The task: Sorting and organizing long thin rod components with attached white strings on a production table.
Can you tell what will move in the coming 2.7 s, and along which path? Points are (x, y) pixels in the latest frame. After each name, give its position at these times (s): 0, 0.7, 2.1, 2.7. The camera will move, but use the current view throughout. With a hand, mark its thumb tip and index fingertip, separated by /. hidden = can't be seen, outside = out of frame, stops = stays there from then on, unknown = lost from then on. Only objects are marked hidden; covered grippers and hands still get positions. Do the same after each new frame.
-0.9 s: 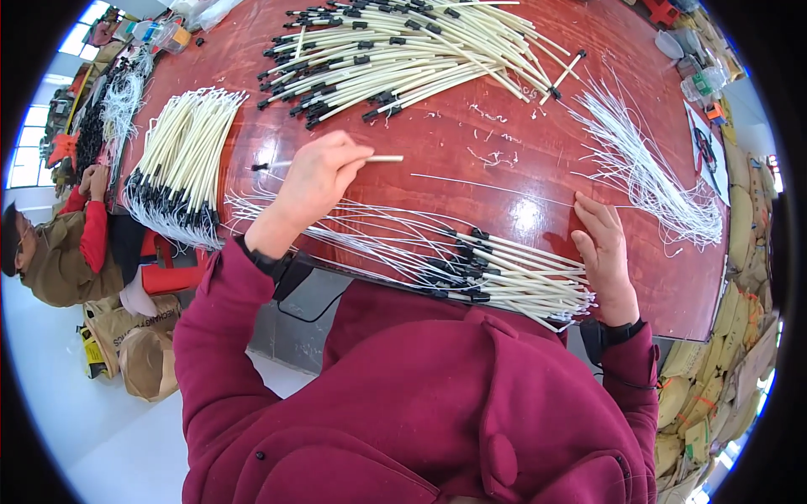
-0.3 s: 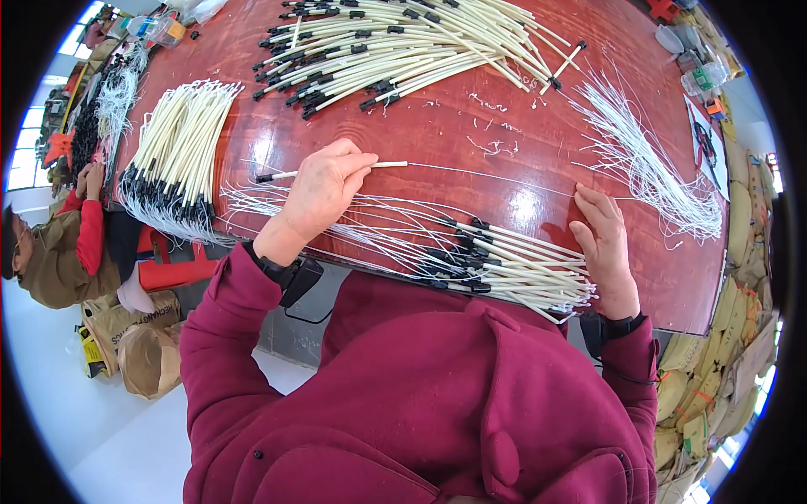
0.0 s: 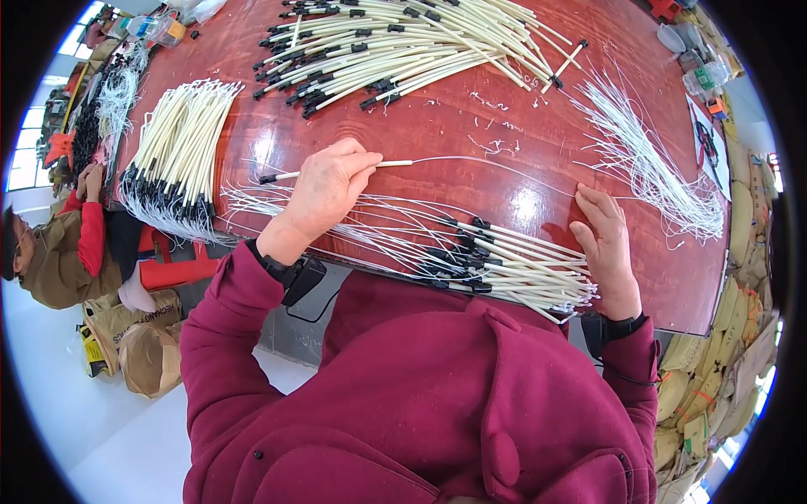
cream rod with black tip: (335, 168) (333, 169) (482, 177) (497, 187)
single white string: (520, 173) (516, 174) (558, 191) hidden
left hand: (369, 168)/(377, 156) (365, 168)/(372, 155) (489, 189)/(490, 178) (450, 179)/(454, 159)
right hand: (574, 224)/(580, 196) (569, 227)/(575, 197) (562, 222)/(577, 179) (540, 210)/(541, 198)

